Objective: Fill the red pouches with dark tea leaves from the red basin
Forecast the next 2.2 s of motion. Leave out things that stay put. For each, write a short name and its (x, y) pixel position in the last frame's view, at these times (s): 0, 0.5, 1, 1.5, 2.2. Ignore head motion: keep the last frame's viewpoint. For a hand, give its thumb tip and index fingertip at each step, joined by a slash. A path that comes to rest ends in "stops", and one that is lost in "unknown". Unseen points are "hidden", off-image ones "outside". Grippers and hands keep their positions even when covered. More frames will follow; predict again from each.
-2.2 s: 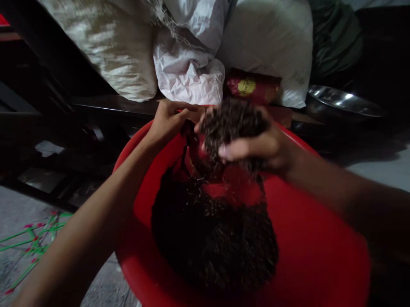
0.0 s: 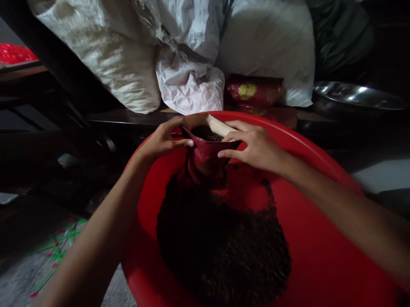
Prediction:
red pouch with gold label: (208, 153) (224, 156) (223, 163) (224, 168) (229, 168)
left hand: (197, 140)/(191, 134) (208, 145)/(208, 128) (211, 143)/(212, 141) (217, 144)/(220, 148) (214, 141)/(214, 147)
right hand: (219, 151)/(220, 146) (233, 148)/(239, 126) (239, 147)/(241, 151) (234, 149)/(229, 151) (236, 147)/(233, 147)

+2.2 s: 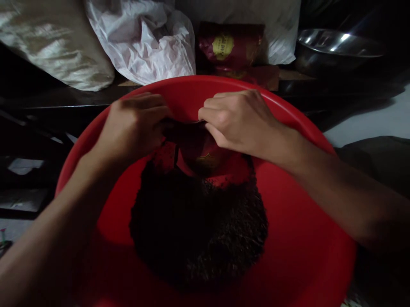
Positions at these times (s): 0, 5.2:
red pouch with gold label: (250, 77) (152, 27)
left hand: (171, 116)/(176, 124) (142, 74)/(147, 86)
right hand: (204, 120)/(203, 121) (233, 106)/(233, 104)

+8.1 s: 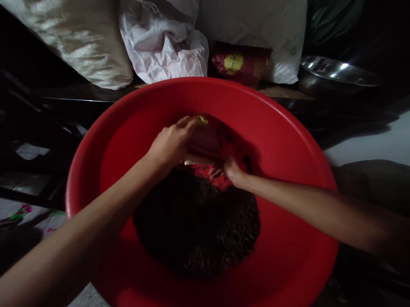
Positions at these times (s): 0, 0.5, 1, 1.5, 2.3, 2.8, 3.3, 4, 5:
red pouch with gold label: (205, 142) (207, 127) (213, 126) (218, 132) (205, 131) (216, 132) (213, 130) (205, 137) (215, 135)
left hand: (183, 143)/(199, 122) (181, 129)/(180, 128) (187, 122)/(196, 105) (197, 137)/(213, 110) (199, 142)/(207, 108) (196, 142)/(210, 108) (193, 141)/(208, 104) (198, 137)/(214, 107) (192, 140)/(214, 112)

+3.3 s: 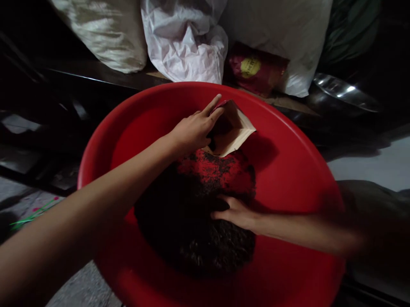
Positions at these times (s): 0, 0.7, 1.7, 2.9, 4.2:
red pouch with gold label: (228, 130) (220, 137) (229, 136) (217, 134) (228, 128)
left hand: (205, 139)/(228, 103) (211, 135)/(235, 107) (204, 138)/(232, 113) (214, 134)/(234, 112) (199, 127)/(228, 109)
right hand: (214, 214)/(213, 201) (224, 123)/(225, 107) (196, 179)/(194, 166) (225, 127)/(225, 120) (148, 205)/(143, 185)

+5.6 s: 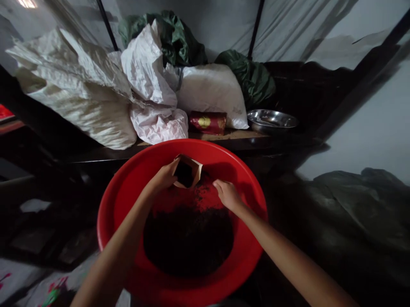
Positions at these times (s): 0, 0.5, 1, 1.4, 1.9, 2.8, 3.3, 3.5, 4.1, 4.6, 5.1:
red pouch with gold label: (187, 172) (185, 176) (185, 171) (177, 167) (180, 175) (177, 177) (172, 169) (175, 174) (176, 174) (177, 176) (173, 169)
left hand: (173, 177)/(182, 156) (171, 180)/(179, 164) (173, 179)/(176, 157) (171, 183)/(175, 159) (171, 184)/(175, 162) (167, 186)/(172, 163) (171, 188)/(172, 163) (169, 189)/(169, 163) (168, 188)/(169, 162) stops
right hand: (215, 183)/(211, 185) (197, 232)/(206, 214) (199, 226)/(194, 218) (183, 173)/(179, 164) (204, 211)/(210, 208) (181, 229)/(173, 219) (179, 175)/(177, 169) (205, 177)/(203, 173) (182, 219)/(181, 215) (173, 269)/(165, 252) (177, 181)/(175, 172)

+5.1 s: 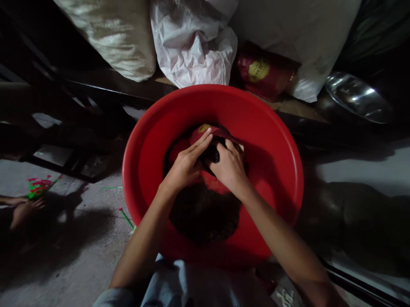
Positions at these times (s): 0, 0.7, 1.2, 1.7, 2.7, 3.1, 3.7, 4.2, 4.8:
red pouch with gold label: (215, 143) (215, 149) (215, 151) (207, 146) (216, 152) (216, 151) (219, 155) (219, 154) (215, 148)
left hand: (196, 161)/(217, 134) (200, 161)/(217, 129) (201, 162)/(217, 130) (200, 160)/(214, 131) (201, 163)/(218, 133) (200, 165)/(219, 135) (198, 163)/(218, 134) (195, 162)/(217, 131) (197, 155)/(216, 123)
right hand: (208, 155)/(209, 142) (215, 189)/(218, 186) (194, 218)/(191, 207) (211, 155)/(204, 147) (194, 210)/(197, 201) (214, 186)/(211, 180) (206, 205)/(199, 200) (168, 223)/(167, 201) (224, 145)/(223, 120)

